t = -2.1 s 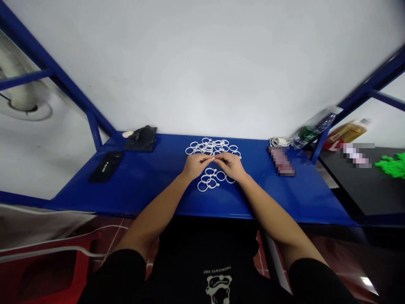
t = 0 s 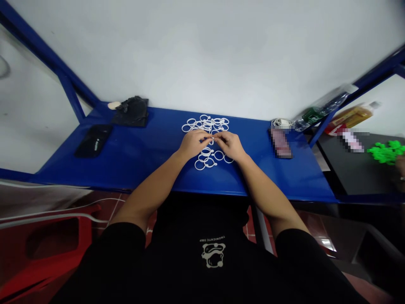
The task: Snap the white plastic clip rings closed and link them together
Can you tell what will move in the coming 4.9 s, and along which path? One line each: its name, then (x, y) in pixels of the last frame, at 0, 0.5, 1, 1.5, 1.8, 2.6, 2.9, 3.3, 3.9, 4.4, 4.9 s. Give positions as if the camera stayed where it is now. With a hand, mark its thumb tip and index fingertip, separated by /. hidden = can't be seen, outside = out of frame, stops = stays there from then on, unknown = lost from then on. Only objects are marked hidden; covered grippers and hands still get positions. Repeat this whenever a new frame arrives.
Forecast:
white plastic clip ring: (212, 139) (213, 141) (219, 147) stops
white plastic clip ring: hidden hidden (224, 132) (227, 134) (230, 137) (214, 139) (214, 139) (214, 140) (216, 146) (216, 146) hidden
left hand: (211, 138)/(213, 138) (212, 138)/(212, 141) (207, 140)/(207, 140) (209, 141)/(208, 138) (209, 140)/(209, 137) (213, 139)/(213, 141) (213, 139)/(213, 141) (210, 138)/(211, 139) (211, 145)/(213, 146) (211, 143)/(213, 141) (212, 140)/(211, 142)
right hand: (214, 138)/(211, 139) (215, 137)/(213, 139) (222, 138)/(221, 139) (225, 137)/(226, 129) (227, 138)/(227, 137) (213, 139)/(214, 140) (213, 138)/(214, 140) (215, 142)/(214, 143) (219, 140)/(216, 135) (219, 136)/(215, 135) (214, 139)/(210, 139)

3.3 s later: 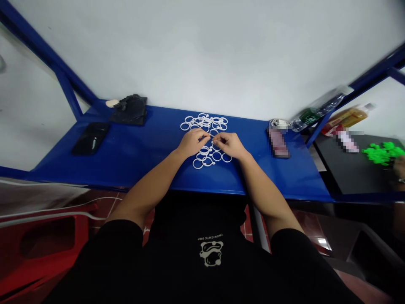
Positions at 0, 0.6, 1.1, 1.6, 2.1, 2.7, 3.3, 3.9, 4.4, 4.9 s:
white plastic clip ring: (214, 133) (217, 136) (219, 133) (210, 138) (213, 136) (213, 141) stops
white plastic clip ring: hidden (195, 129) (195, 129) (195, 129) (195, 129) (195, 130) (210, 131) (212, 137) (212, 138) (215, 140)
left hand: (208, 137)/(209, 138) (210, 144)/(211, 145) (209, 142)/(212, 140) (210, 139)/(209, 141) (208, 136)/(207, 137) (193, 134)/(195, 133) (205, 133)/(209, 131) (210, 135)/(210, 135) (210, 137)/(209, 140) (199, 129)/(198, 130)
right hand: (214, 141)/(212, 142) (217, 140)/(214, 134) (218, 135)/(214, 134) (213, 138)/(208, 138) (215, 135)/(210, 135) (213, 139)/(212, 141) (214, 135)/(213, 131) (213, 138)/(210, 138) (214, 139)/(211, 141) (219, 134)/(218, 136)

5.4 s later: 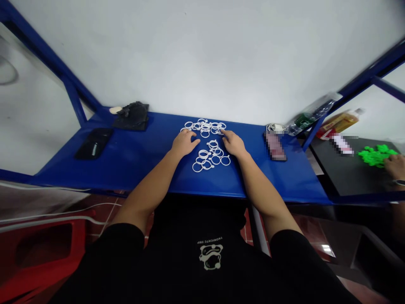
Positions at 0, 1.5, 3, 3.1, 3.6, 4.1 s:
white plastic clip ring: (221, 132) (208, 144) hidden hidden hidden hidden
white plastic clip ring: (215, 131) (223, 130) (210, 141) stops
left hand: (198, 140)/(196, 136) (206, 145)/(211, 142) (209, 141)/(211, 143) (209, 141)/(210, 143) (198, 136)/(199, 134) (197, 140)/(195, 130)
right hand: (224, 139)/(220, 130) (221, 131)/(218, 125) (211, 140)/(208, 141) (211, 140)/(208, 142) (215, 140)/(211, 139) (210, 147)/(207, 145)

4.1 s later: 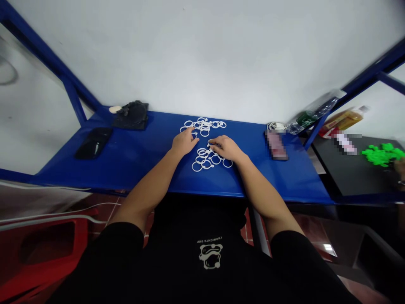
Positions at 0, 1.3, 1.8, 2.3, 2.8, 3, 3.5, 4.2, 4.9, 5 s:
white plastic clip ring: (194, 134) (210, 142) (211, 142) (211, 139) (217, 137) stops
white plastic clip ring: (184, 129) (184, 129) (184, 129) (184, 129) (186, 130) (190, 135) (208, 139) (212, 140) stops
left hand: (197, 139)/(195, 129) (210, 141)/(210, 142) (209, 140)/(208, 143) (210, 138)/(210, 141) (190, 134)/(189, 124) (192, 136)/(192, 133) (207, 138)/(210, 137) (210, 140)/(211, 141) (205, 142)/(205, 136) (204, 143)/(204, 137)
right hand: (211, 146)/(207, 144) (212, 142)/(209, 143) (213, 142)/(210, 143) (214, 140)/(211, 141) (219, 136)/(216, 137) (217, 137)/(214, 138) (212, 141)/(209, 140) (213, 141)/(211, 143) (217, 139)/(214, 140) (216, 140)/(214, 140)

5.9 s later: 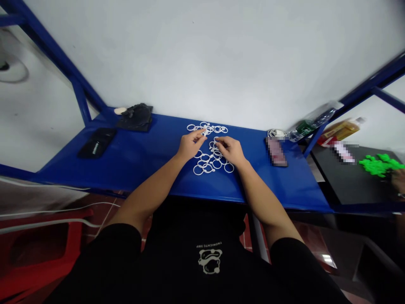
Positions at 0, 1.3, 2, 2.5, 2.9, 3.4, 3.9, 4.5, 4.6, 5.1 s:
white plastic clip ring: (202, 134) (212, 146) (214, 145) (214, 145) (214, 145) hidden hidden hidden hidden hidden
white plastic clip ring: (224, 129) (224, 129) (223, 130) (222, 135) (223, 137) (221, 139) (224, 139) stops
left hand: (204, 136)/(205, 130) (210, 144)/(211, 147) (211, 148)/(211, 147) (207, 146)/(207, 146) (207, 146)/(208, 143) (215, 154)/(216, 143) (215, 154)/(216, 144) (215, 157)/(216, 148) (215, 157)/(216, 148) (214, 151)/(215, 145)
right hand: (216, 143)/(214, 140) (213, 146)/(210, 148) (225, 143)/(224, 130) (228, 140)/(227, 129) (225, 143)/(225, 138) (219, 147)/(220, 145) (225, 141)/(221, 135) (223, 146)/(218, 139) (221, 147)/(217, 139) (223, 139)/(219, 133)

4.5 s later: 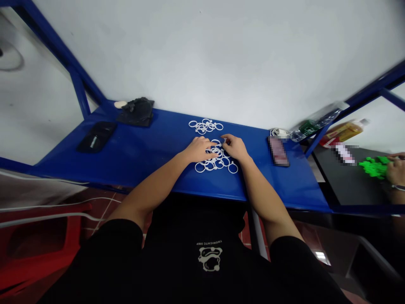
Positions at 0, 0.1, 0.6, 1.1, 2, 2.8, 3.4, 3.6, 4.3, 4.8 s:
white plastic clip ring: (224, 141) (224, 141) (226, 139) (215, 139) (216, 141) hidden hidden hidden hidden hidden
white plastic clip ring: hidden hidden hidden hidden (206, 138) (214, 142) (214, 141) (213, 140) (213, 138) hidden
white plastic clip ring: (201, 129) (201, 129) (201, 129) hidden hidden hidden hidden hidden (197, 130) (213, 137)
left hand: (217, 155)/(218, 146) (217, 155)/(218, 145) (216, 148)/(217, 143) (214, 141)/(215, 140) (209, 137)/(210, 140) (213, 142)/(214, 141) (214, 141)/(212, 143) (211, 137)/(210, 138) (200, 130)/(198, 131) (214, 140)/(215, 138)
right hand: (225, 143)/(220, 137) (223, 145)/(220, 137) (226, 137)/(222, 131) (216, 141)/(213, 140) (221, 142)/(222, 143) (216, 143)/(211, 143) (217, 141)/(214, 143) (219, 139)/(215, 140) (219, 141)/(214, 141) (215, 142)/(212, 137)

